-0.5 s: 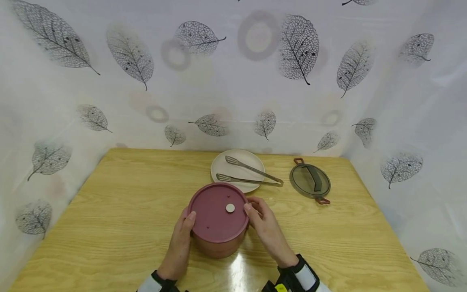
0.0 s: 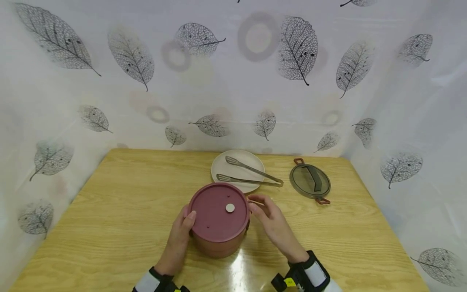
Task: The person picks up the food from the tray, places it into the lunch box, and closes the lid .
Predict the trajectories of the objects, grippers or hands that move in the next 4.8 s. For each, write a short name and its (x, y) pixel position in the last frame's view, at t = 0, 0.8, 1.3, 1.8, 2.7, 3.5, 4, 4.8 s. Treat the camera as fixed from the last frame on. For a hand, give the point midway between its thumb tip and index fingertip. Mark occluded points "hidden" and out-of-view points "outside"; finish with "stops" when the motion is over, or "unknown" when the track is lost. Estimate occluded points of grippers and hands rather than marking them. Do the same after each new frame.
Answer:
smoky transparent lid with handle and red clips: (310, 181) (309, 180) (308, 181) (308, 173) (240, 187) (217, 207) (215, 206) (218, 209)
left hand: (196, 204) (195, 205) (196, 204) (195, 204) (193, 203) (186, 200) (182, 203) (186, 210)
right hand: (250, 200) (311, 187) (310, 193) (309, 188) (257, 206) (245, 212) (240, 197) (246, 204)

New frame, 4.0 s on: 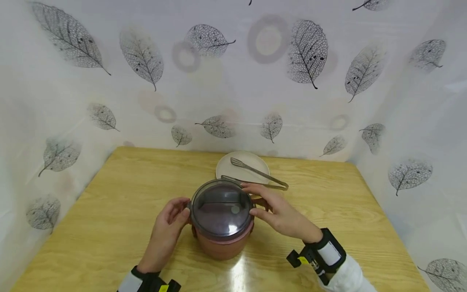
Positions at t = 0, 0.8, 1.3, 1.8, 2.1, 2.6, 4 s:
left hand: (188, 203) (191, 210) (191, 211) (203, 187) (202, 188) (198, 187) (194, 198)
right hand: (246, 199) (251, 206) (251, 209) (246, 186) (241, 188) (241, 187) (251, 200)

